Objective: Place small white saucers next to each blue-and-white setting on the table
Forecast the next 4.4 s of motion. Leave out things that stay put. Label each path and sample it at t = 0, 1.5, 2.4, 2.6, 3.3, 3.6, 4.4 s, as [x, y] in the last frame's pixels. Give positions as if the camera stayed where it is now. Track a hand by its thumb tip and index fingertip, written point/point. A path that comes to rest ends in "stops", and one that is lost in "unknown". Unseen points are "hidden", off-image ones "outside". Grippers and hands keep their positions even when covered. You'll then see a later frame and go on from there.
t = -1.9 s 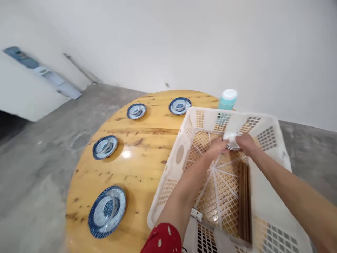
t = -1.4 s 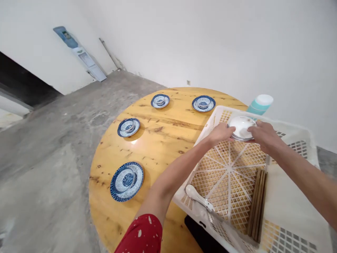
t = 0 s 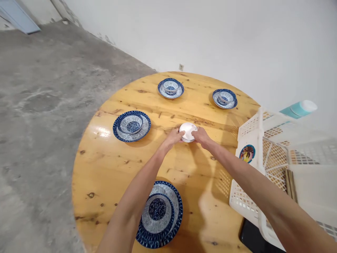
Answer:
small white saucer: [188, 131] [204, 175] [197, 242] [196, 241] [195, 239] [194, 242] [194, 242]
left hand: [186, 132]/[186, 133] [190, 174]/[188, 174] [187, 252]/outside [187, 250]/outside [185, 252]/outside outside outside
right hand: [192, 135]/[191, 131] [217, 181]/[214, 182] [211, 245]/[207, 245] [211, 244]/[206, 242] [212, 247]/[208, 246] outside outside

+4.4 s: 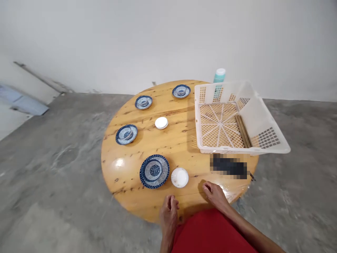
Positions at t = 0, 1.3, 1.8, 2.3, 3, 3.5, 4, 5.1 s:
left hand: [174, 197]/[176, 200] outside outside [68, 198]/[77, 200] [64, 162]/[71, 164] [83, 153]/[86, 156] [115, 122]/[117, 124] [154, 120]/[158, 119]
right hand: [205, 186]/[203, 191] [133, 251]/[137, 250] [102, 238]/[105, 240] [90, 189]/[89, 192] [82, 169]/[83, 171] [114, 154]/[115, 155] [154, 132]/[155, 132] [162, 127]/[163, 128]

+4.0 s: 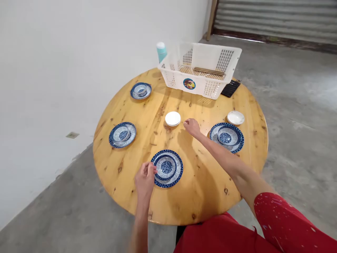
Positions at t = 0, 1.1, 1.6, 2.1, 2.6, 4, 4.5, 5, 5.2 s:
small white saucer: [173, 118] [175, 117] [195, 144] [197, 164] stops
small white saucer: hidden hidden [175, 118] [175, 118] [175, 118] [175, 118] [175, 119] [166, 122] [155, 134]
left hand: [153, 164]/[155, 165] [169, 121]/[168, 119] [185, 145]/[186, 146] [194, 174]/[196, 173] [197, 172]/[197, 170] [174, 148]/[177, 146] [168, 134]/[170, 132] [165, 131]/[165, 132] [154, 140]/[156, 141]
right hand: [187, 124]/[185, 125] [183, 116]/[183, 117] [202, 144]/[203, 147] [204, 163]/[205, 165] [204, 160]/[205, 161] [190, 127]/[189, 129] [182, 119]/[182, 120] unknown

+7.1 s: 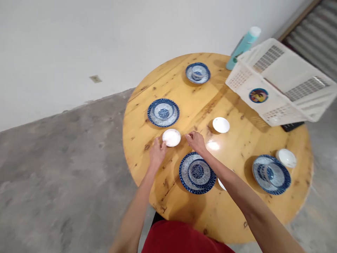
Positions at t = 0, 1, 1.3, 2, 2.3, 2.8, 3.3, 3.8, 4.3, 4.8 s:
small white saucer: [221, 125] [221, 125] [221, 125] [221, 125] [221, 125] [221, 125] [221, 125] [221, 125] [221, 125] [215, 118]
right hand: [187, 135]/[187, 138] [230, 140]/[228, 144] [246, 160]/[245, 160] [133, 176]/[141, 172] [118, 152]/[125, 153] [121, 107]/[122, 110] [151, 89]/[152, 91] [184, 102]/[184, 103] [212, 128]/[210, 125] [210, 122]/[211, 120]

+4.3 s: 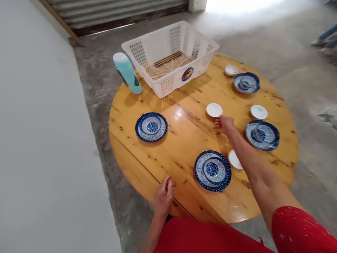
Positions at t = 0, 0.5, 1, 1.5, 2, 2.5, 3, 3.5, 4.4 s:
small white saucer: [214, 110] [210, 113] [170, 147] [168, 150] stops
left hand: [171, 182]/[171, 178] [172, 177]/[174, 173] [161, 160]/[164, 159] [162, 156]/[165, 155] [161, 155]/[164, 153] [163, 156]/[165, 154] [163, 156]/[165, 156] [160, 165]/[161, 162] [185, 210]/[182, 201]
right hand: [219, 117]/[218, 118] [213, 118]/[214, 117] [178, 147]/[177, 149] [176, 151]/[175, 152] [176, 150]/[174, 151] [176, 150]/[174, 151] [176, 150]/[175, 150] [182, 158]/[182, 152] [205, 217]/[197, 212]

